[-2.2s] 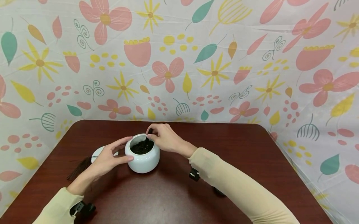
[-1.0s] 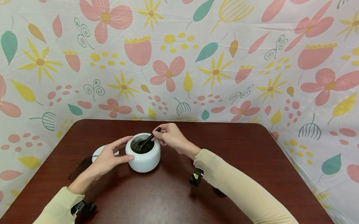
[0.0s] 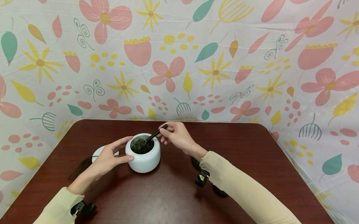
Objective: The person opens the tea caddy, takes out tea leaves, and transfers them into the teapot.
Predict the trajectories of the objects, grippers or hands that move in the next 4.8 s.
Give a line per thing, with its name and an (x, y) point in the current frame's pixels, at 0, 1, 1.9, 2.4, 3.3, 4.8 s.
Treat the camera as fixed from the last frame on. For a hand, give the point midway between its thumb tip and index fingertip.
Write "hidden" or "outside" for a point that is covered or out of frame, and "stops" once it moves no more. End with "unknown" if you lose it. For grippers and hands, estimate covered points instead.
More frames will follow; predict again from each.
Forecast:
dark wooden tea scoop: (154, 135) (157, 133) (176, 132) (196, 136) (218, 148) (219, 150)
right hand: (165, 130) (170, 127) (192, 125) (212, 130) (235, 143) (233, 146)

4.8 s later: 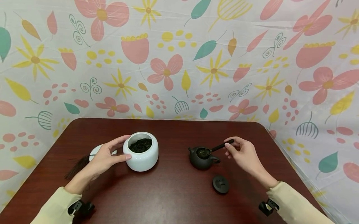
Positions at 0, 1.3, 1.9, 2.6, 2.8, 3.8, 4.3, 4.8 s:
dark wooden tea scoop: (217, 148) (215, 146) (205, 136) (175, 127) (166, 124) (146, 135) stops
right hand: (231, 144) (229, 142) (220, 131) (188, 121) (178, 119) (153, 130) (149, 133) (150, 134)

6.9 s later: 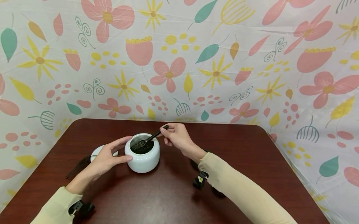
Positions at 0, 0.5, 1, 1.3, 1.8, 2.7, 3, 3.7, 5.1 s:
dark wooden tea scoop: (153, 136) (158, 135) (169, 134) (178, 136) (197, 139) (218, 147) (219, 147) (219, 147) (213, 142)
right hand: (166, 131) (172, 128) (185, 127) (195, 129) (213, 133) (234, 142) (235, 143) (233, 144) (226, 138)

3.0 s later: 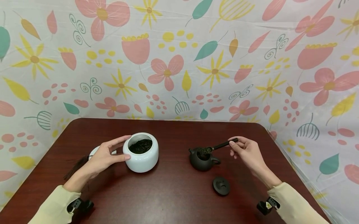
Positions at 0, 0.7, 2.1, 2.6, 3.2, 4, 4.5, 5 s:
dark wooden tea scoop: (219, 146) (218, 146) (213, 141) (188, 136) (158, 133) (147, 137) stops
right hand: (234, 142) (232, 143) (225, 137) (200, 132) (171, 127) (154, 135) (150, 135) (149, 137)

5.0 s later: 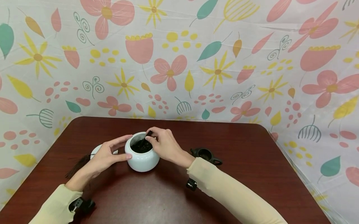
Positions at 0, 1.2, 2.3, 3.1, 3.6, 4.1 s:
dark wooden tea scoop: (147, 136) (151, 137) (157, 133) (174, 134) (196, 136) (215, 142)
right hand: (151, 137) (160, 134) (172, 127) (191, 127) (212, 131) (231, 138)

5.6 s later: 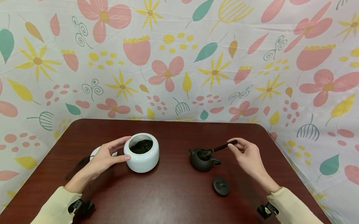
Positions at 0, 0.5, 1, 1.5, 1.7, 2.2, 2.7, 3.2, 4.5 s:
dark wooden tea scoop: (219, 148) (218, 148) (221, 147) (229, 145) (234, 144) (247, 148) (252, 152) (251, 154) (248, 158)
left hand: (136, 147) (136, 147) (136, 147) (136, 146) (136, 147) (136, 147) (136, 147) (136, 147) (156, 152)
right hand: (234, 144) (233, 144) (236, 143) (244, 141) (250, 142) (263, 147) (267, 151) (267, 154) (264, 163)

